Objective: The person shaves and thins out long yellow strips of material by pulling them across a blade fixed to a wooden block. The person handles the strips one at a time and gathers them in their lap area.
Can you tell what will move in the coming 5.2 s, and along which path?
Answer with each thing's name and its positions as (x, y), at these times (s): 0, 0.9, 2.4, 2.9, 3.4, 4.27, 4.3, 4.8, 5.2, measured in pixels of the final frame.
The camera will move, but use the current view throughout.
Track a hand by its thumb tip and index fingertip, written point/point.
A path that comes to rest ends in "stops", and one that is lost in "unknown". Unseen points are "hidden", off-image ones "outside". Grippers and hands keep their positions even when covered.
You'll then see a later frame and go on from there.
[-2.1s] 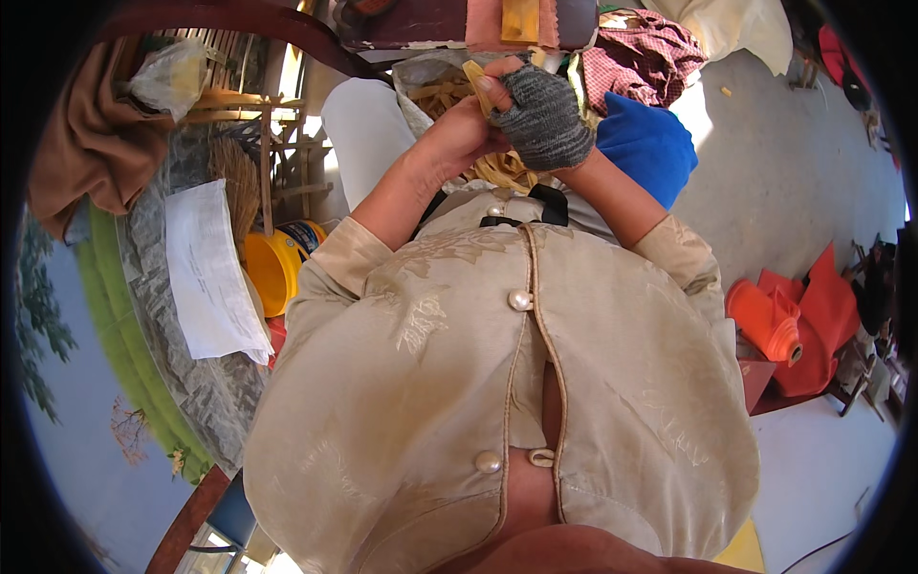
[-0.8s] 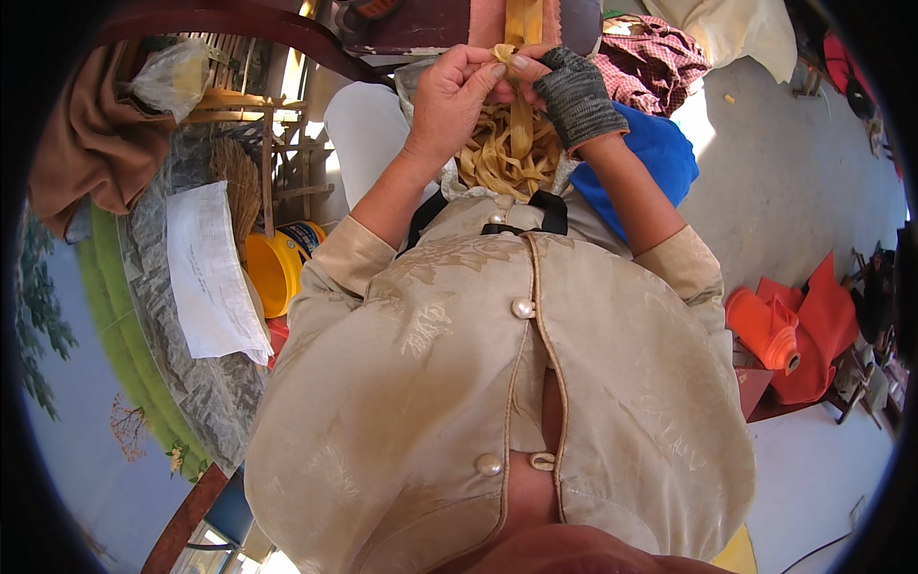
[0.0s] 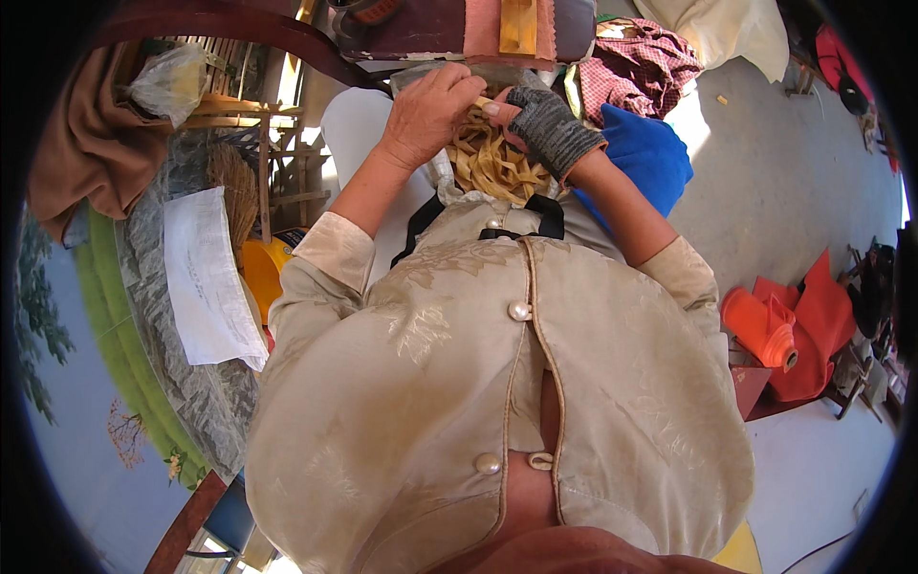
long yellow strip: (485, 105) (480, 90) (510, 77) (515, 32) (515, 24) (498, 21) (490, 22) (511, 86) (504, 100)
left hand: (463, 101)/(481, 83) (471, 57)/(491, 58) (497, 68)/(502, 69) (498, 27)/(499, 25) (498, 15)/(497, 23) (479, 29)/(481, 21) (482, 25)/(484, 17) (501, 96)/(504, 87) (504, 109)/(502, 93)
right hand: (482, 107)/(495, 126) (484, 127)/(495, 127) (518, 84)/(526, 83) (528, 43)/(532, 43) (538, 34)/(533, 29) (644, 9)/(656, 8) (619, 6)/(638, 6) (505, 90)/(505, 85) (513, 91)/(510, 87)

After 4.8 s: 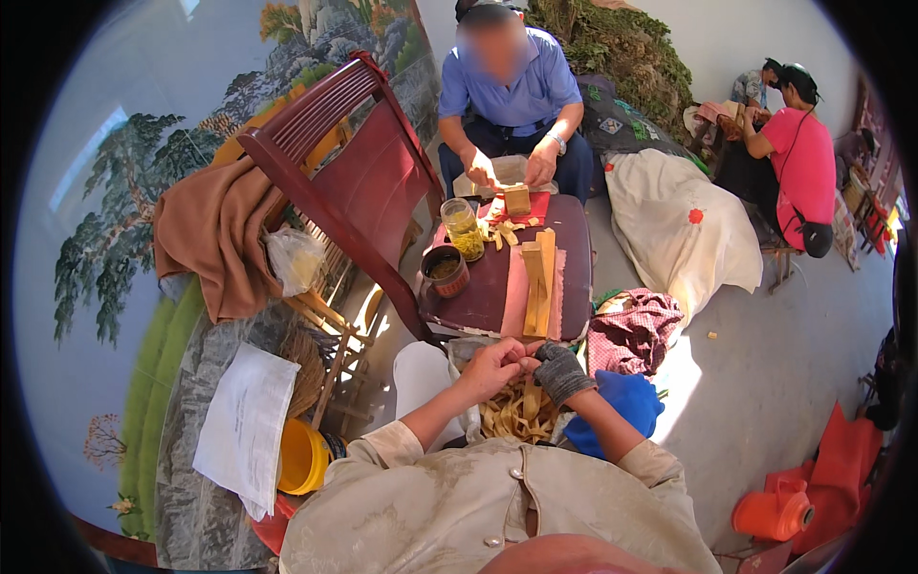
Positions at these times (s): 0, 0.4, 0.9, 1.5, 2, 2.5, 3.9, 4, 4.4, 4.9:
long yellow strip: (528, 359) (521, 368) (517, 377) (511, 388) (509, 387) hidden hidden hidden hidden hidden
long yellow strip: hidden hidden hidden hidden hidden hidden (533, 393) (521, 377) (468, 338) (497, 468)
left hand: (520, 365)/(523, 359) (520, 374)/(520, 363) (511, 390)/(511, 387) (507, 397)/(500, 389) (504, 386)/(498, 386) (503, 384)/(507, 371) (436, 363)/(444, 360) (436, 366)/(444, 363) (437, 379)/(456, 392) (483, 381)/(493, 379)
right hand: (523, 361)/(524, 358) (528, 362)/(526, 359) (518, 396)/(522, 382) (513, 389)/(514, 390) (505, 393)/(518, 408) (512, 370)/(519, 394) (533, 397)/(534, 392) (518, 372)/(528, 373) (479, 340)/(496, 345) (503, 485)/(514, 465)

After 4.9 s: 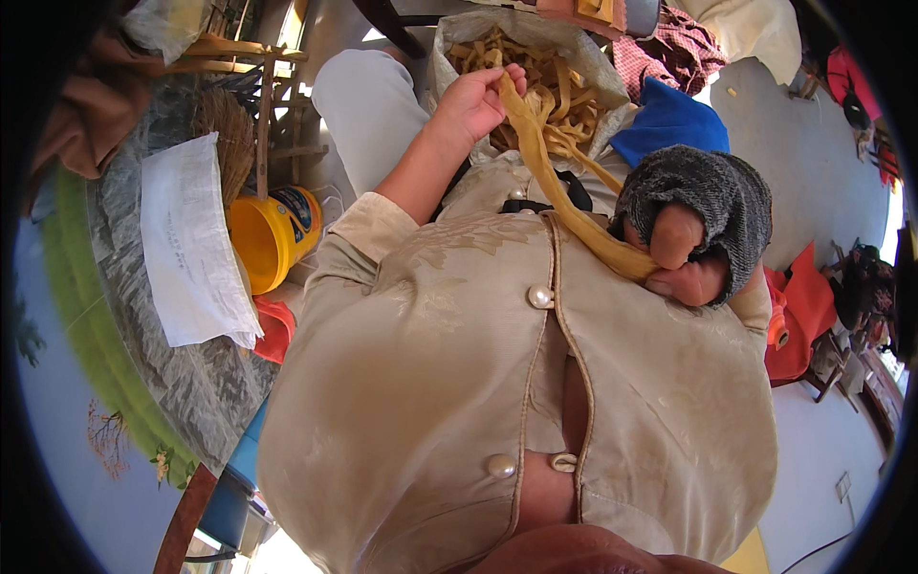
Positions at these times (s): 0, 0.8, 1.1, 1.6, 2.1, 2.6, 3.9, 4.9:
long yellow strip: (565, 208) (585, 26) (572, 29) (602, 3) (583, 52) (607, 41) (622, 24) (598, 14)
left hand: (499, 71)/(510, 68) (587, 61)/(594, 60) outside (599, 25)/(594, 55) (574, 25)/(595, 39) (597, 44)/(602, 33) (589, 13)/(582, 7) (600, 39)/(601, 23)
right hand: (647, 276)/(669, 246) (607, 33)/(594, 27) (575, 64)/(581, 95) (603, 21)/(592, 7) (592, 69)/(584, 50) (617, 27)/(614, 34) (656, 16)/(635, 26) (585, 58)/(587, 64)

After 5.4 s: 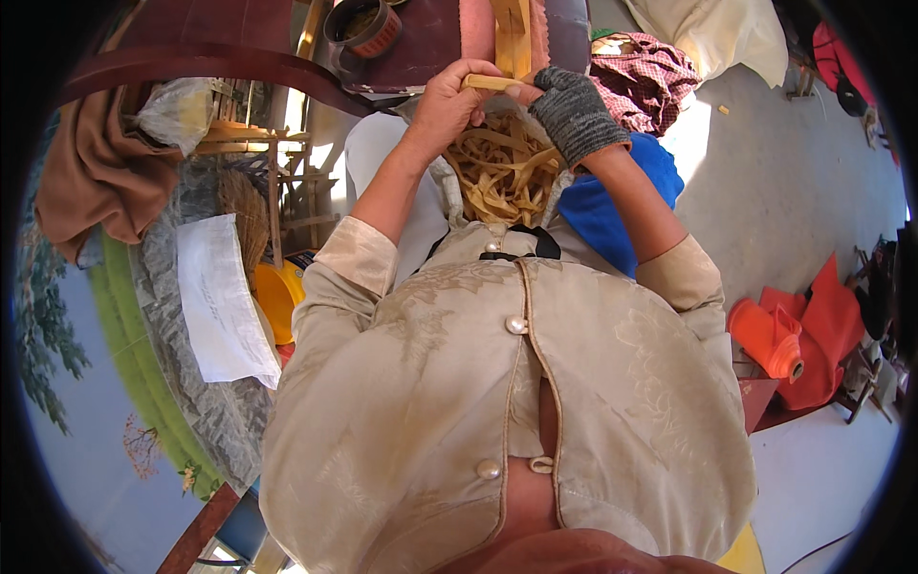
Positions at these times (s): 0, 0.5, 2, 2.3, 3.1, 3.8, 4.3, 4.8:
long yellow strip: (495, 83) (511, 51) (490, 121) (484, 102) (520, 86) (474, 99) (512, 45) (540, 62)
left hand: (487, 81)/(494, 78) (488, 49)/(491, 51) (470, 96)/(484, 79) (482, 95)/(491, 84) (474, 79)/(474, 78) (474, 91)/(473, 82) (488, 49)/(493, 46) (493, 75)/(490, 66)
right hand: (515, 96)/(517, 94) (529, 53)/(532, 49) (495, 91)/(494, 106) (496, 117)/(502, 97) (566, 59)/(554, 74) (480, 117)/(485, 103) (529, 50)/(544, 46) (543, 66)/(551, 65)

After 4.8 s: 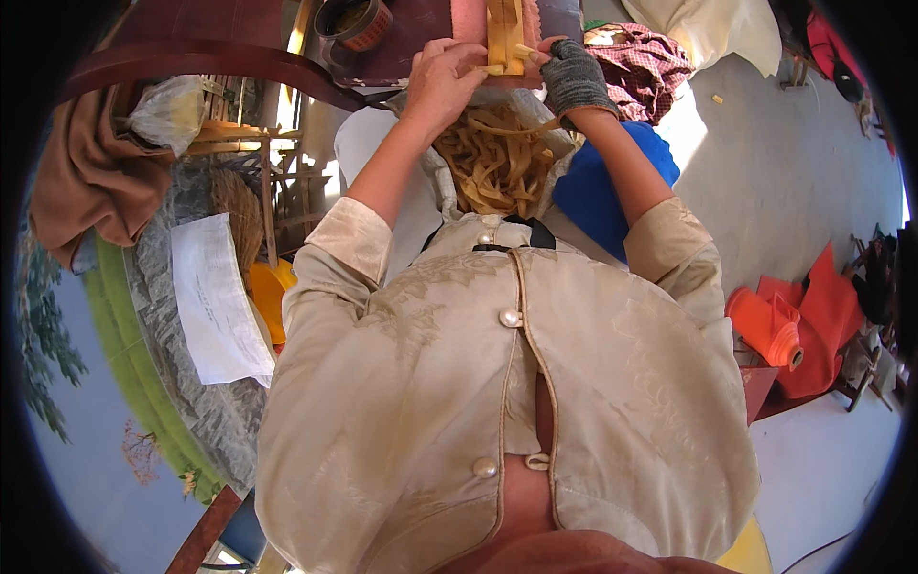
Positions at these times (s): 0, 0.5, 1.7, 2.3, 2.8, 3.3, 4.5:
long yellow strip: (531, 53) (455, 121) (448, 120) (498, 71) (554, 62) (506, 122) (501, 31)
left hand: (484, 66)/(481, 58) (478, 110)/(500, 102) (438, 127)/(460, 119) (488, 87)/(489, 77) (409, 51)/(410, 48) (489, 110)/(494, 90) (477, 36)/(474, 36)
right hand: (534, 56)/(542, 55) (470, 129)/(474, 122) (470, 137)/(474, 111) (507, 71)/(509, 73) (569, 51)/(572, 59) (498, 99)/(508, 94) (519, 34)/(531, 31)

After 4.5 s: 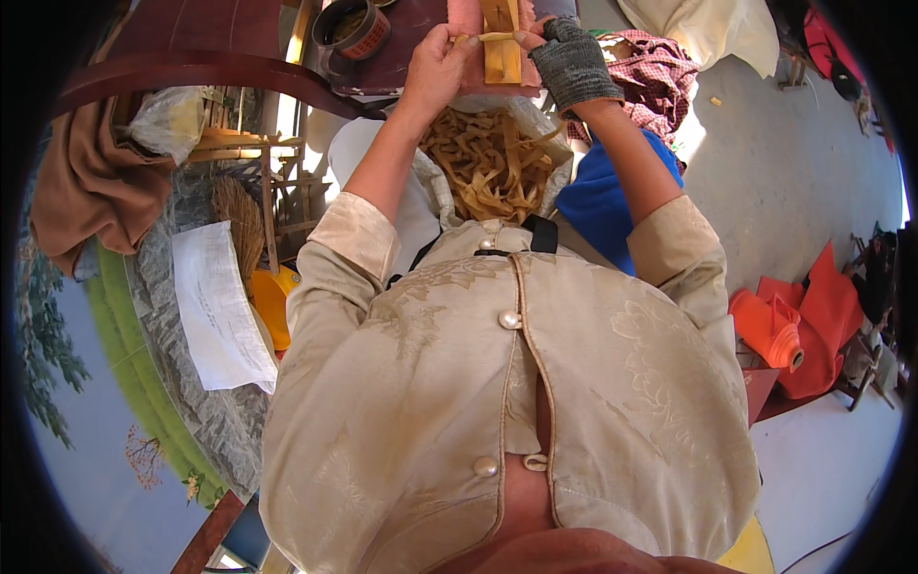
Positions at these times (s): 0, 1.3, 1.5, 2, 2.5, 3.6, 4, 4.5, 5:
long yellow strip: (501, 37) (486, 119) (498, 114) (498, 98) (500, 85) (483, 94) (502, 53) (535, 62) (639, 109)
left hand: (476, 42)/(474, 43) (500, 123)/(521, 125) (484, 118)/(492, 107) (491, 103)/(504, 94) (499, 97)/(504, 94) (477, 87)/(475, 75) (480, 50)/(490, 49) (495, 88)/(485, 65) (503, 178)/(494, 181)
right hand: (519, 40)/(531, 37) (487, 128)/(490, 118) (497, 113)/(495, 109) (502, 111)/(506, 92) (507, 96)/(502, 93) (484, 112)/(496, 105) (517, 68)/(526, 55) (526, 65)/(535, 67) unknown

